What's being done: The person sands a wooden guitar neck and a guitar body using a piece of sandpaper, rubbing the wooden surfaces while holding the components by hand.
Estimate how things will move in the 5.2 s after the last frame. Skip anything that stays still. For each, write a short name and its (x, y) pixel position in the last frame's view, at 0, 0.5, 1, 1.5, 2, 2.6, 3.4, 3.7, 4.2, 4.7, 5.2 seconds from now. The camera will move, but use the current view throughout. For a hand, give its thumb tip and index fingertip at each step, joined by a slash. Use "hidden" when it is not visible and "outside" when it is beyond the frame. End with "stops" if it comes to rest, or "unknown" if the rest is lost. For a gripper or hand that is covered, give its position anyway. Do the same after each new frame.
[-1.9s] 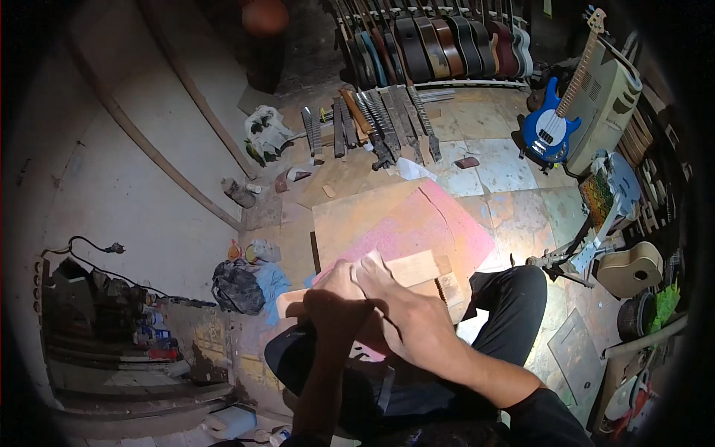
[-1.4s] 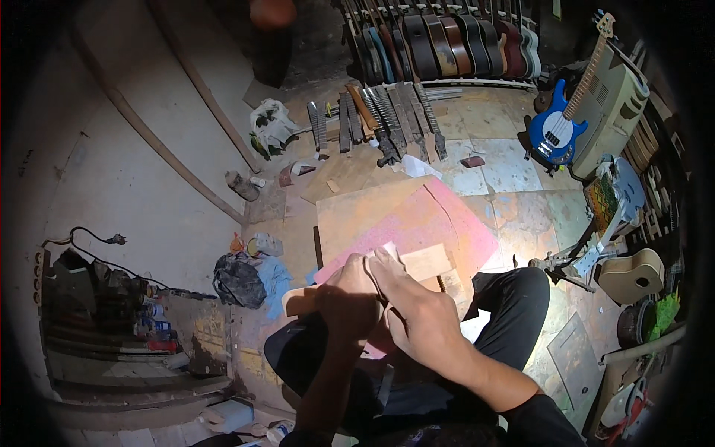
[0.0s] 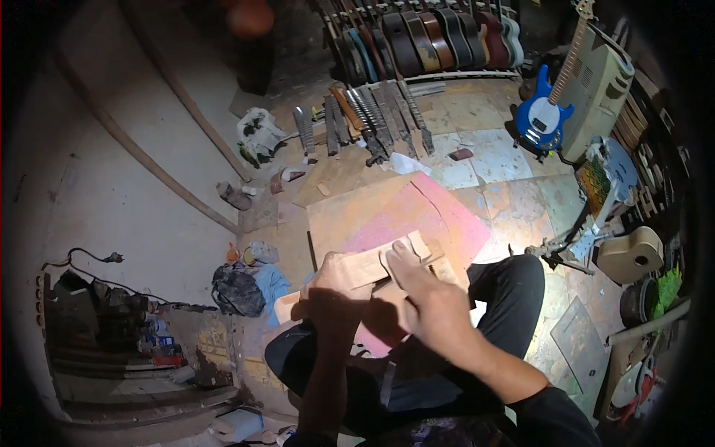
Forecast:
unfinished wooden guitar body: (363, 277) (369, 281) (368, 289) (366, 298) (368, 302) (364, 327) (361, 332) (359, 332) (358, 320) (362, 313) (361, 309)
folded piece of sandpaper: (395, 250) (397, 246) (414, 248) (414, 258) (403, 266) (405, 298) (399, 293) (400, 294) (414, 273) (420, 260) (398, 275)
left hand: (369, 273)/(345, 266) (347, 290)/(339, 280) (320, 304)/(301, 297) (321, 329)/(309, 317) (343, 321)/(327, 314) (349, 361)/(324, 350) (346, 376)/(321, 356) (345, 381)/(319, 356) (338, 350)/(313, 343) (324, 339)/(308, 333) (315, 336)/(304, 333)
right hand: (406, 298)/(389, 260) (416, 284)/(399, 247) (422, 266)/(416, 238) (424, 285)/(413, 256) (411, 292)/(398, 264) (429, 328)/(400, 300) (423, 341)/(392, 311) (421, 336)/(394, 304) (422, 307)/(409, 277) (424, 285)/(416, 253) (407, 302)/(397, 270)

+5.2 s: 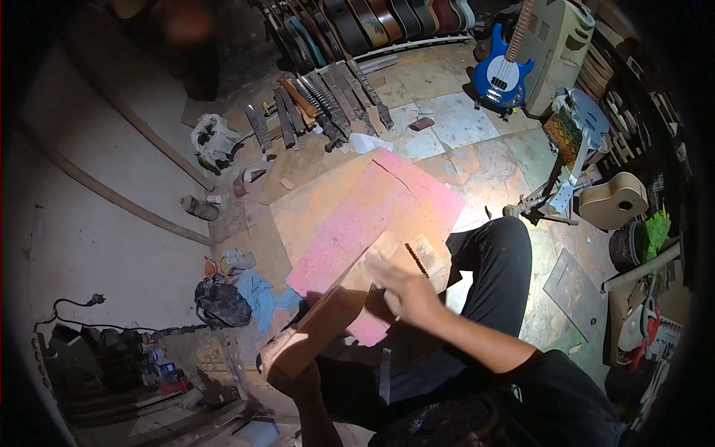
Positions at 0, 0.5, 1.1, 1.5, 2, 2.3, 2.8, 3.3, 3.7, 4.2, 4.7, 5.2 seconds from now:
unfinished wooden guitar body: (341, 304) (341, 300) (344, 300) (344, 301) (344, 299) (343, 300) (338, 296) (336, 291) (332, 291) (331, 291) (345, 282) (336, 277)
folded piece of sandpaper: (373, 261) (367, 259) (376, 263) (387, 235) (369, 257) (369, 258) (367, 261) (382, 235) (369, 263) (400, 216) (375, 236) (357, 253)
left hand: (300, 341)/(288, 339) (300, 338)/(292, 336) (302, 343)/(288, 339) (301, 342)/(288, 338) (305, 343)/(287, 338) (303, 342)/(288, 339) (295, 342)/(281, 343) (288, 344)/(271, 344) (288, 348)/(271, 345) (285, 343)/(265, 341) (339, 307)/(297, 282) (334, 297)/(304, 294)
right hand: (388, 288)/(371, 257) (378, 289)/(360, 261) (390, 291)/(369, 268) (400, 266)/(385, 240) (385, 284)/(366, 256) (386, 282)/(368, 255) (381, 289)/(362, 262) (384, 273)/(369, 244) (384, 285)/(367, 260) (407, 241)/(396, 213) (384, 260)/(376, 229) (368, 274)/(353, 252)

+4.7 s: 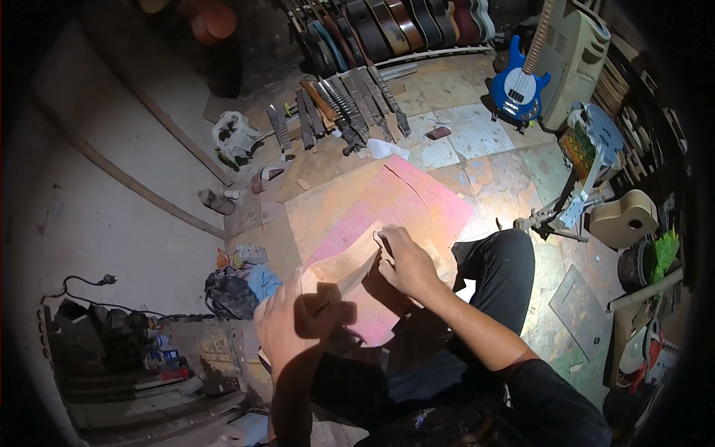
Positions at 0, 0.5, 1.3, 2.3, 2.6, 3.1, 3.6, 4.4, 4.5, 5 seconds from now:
unfinished wooden guitar body: (346, 279) (339, 274) (333, 268) (331, 268) (328, 268) (324, 269) (325, 270) (329, 274) (336, 266) (339, 272)
folded piece of sandpaper: (380, 238) (361, 254) (365, 218) (316, 245) (314, 244) (339, 238) (304, 245) (337, 253) (317, 259) (370, 233)
left hand: (339, 302)/(301, 275) (335, 292)/(307, 288) (301, 276)/(277, 267) (274, 273)/(270, 269) (278, 273)/(272, 269) (279, 272)/(273, 267) (285, 274)/(271, 269) (316, 288)/(290, 281) (320, 290)/(295, 285) (317, 291)/(299, 288)
right hand: (387, 261)/(382, 232) (371, 274)/(357, 252) (355, 250)/(363, 217) (326, 283)/(309, 245) (323, 283)/(307, 242) (332, 280)/(339, 237) (309, 290)/(303, 240) (341, 291)/(329, 251) (332, 304)/(313, 258) (388, 254)/(366, 229)

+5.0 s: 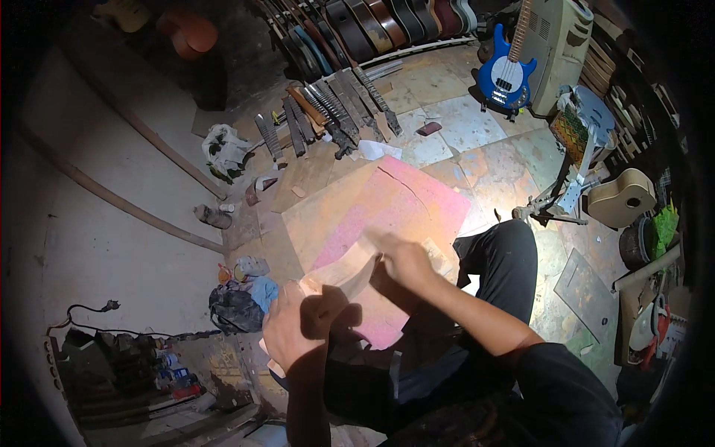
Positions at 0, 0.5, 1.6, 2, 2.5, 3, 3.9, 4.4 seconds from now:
folded piece of sandpaper: (371, 238) (353, 268) (350, 251) (359, 266) (383, 238) (379, 236) (379, 234) (378, 247)
left hand: (323, 303)/(305, 301) (338, 300)/(305, 299) (341, 302)/(307, 288) (338, 306)/(304, 292) (342, 306)/(308, 292) (342, 309)/(307, 297) (346, 310)/(313, 303) (349, 308)/(312, 302)
right hand: (391, 258)/(367, 235) (375, 294)/(348, 262) (379, 280)/(349, 253) (378, 290)/(357, 267) (397, 265)/(381, 241) (391, 251)/(376, 228) (391, 258)/(374, 238) (392, 267)/(380, 246)

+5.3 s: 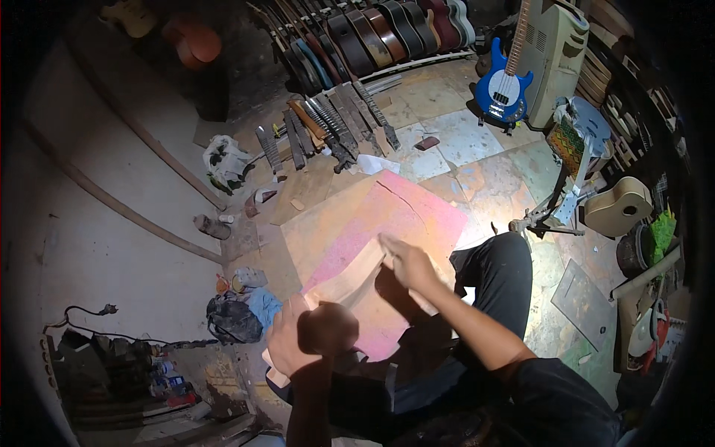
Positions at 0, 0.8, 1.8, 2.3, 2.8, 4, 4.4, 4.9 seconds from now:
unfinished wooden guitar body: (349, 295) (342, 301) (340, 308) stops
folded piece of sandpaper: (383, 241) (365, 264) (353, 288) (354, 289) (345, 300) (354, 294) (353, 301) (363, 292)
left hand: (333, 313)/(307, 311) (327, 315)/(300, 318) (331, 324)/(310, 316) (324, 323)/(313, 317) (327, 330)/(315, 323) (334, 325)/(312, 316) (337, 321)/(311, 314) (349, 325)/(315, 313)
right hand: (392, 254)/(380, 235) (386, 289)/(364, 257) (380, 313)/(351, 288) (378, 316)/(350, 284) (379, 336)/(343, 305) (383, 323)/(352, 297) (381, 332)/(349, 307) (390, 316)/(360, 289)

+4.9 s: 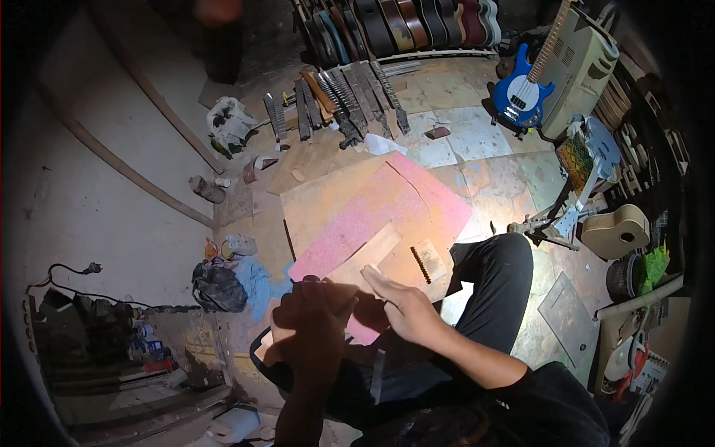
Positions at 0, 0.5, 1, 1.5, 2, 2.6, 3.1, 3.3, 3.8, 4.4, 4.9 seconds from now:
unfinished wooden guitar body: (349, 285) (347, 285) (348, 283) (348, 285) (337, 293) (336, 293) (338, 292) (340, 292) stops
folded piece of sandpaper: (370, 272) (361, 271) (374, 252) (346, 276) (344, 285) (348, 280) (331, 262) (331, 266) (354, 279) (345, 278) (329, 270)
left hand: (350, 305)/(317, 288) (349, 304)/(317, 289) (347, 305)/(314, 295) (342, 304)/(319, 299) (323, 306)/(316, 302) (335, 301)/(317, 293) (334, 301)/(324, 305) (340, 300)/(310, 272) (342, 293)/(314, 290) (329, 299)/(314, 293) (336, 303)/(327, 307)
right hand: (394, 300)/(367, 268) (385, 301)/(359, 272) (386, 278)/(368, 253) (372, 313)/(342, 280) (367, 330)/(328, 299) (367, 324)/(333, 290) (365, 304)/(332, 272) (366, 305)/(331, 271) (383, 311)/(351, 277) (373, 317)/(343, 282) (363, 313)/(328, 283)

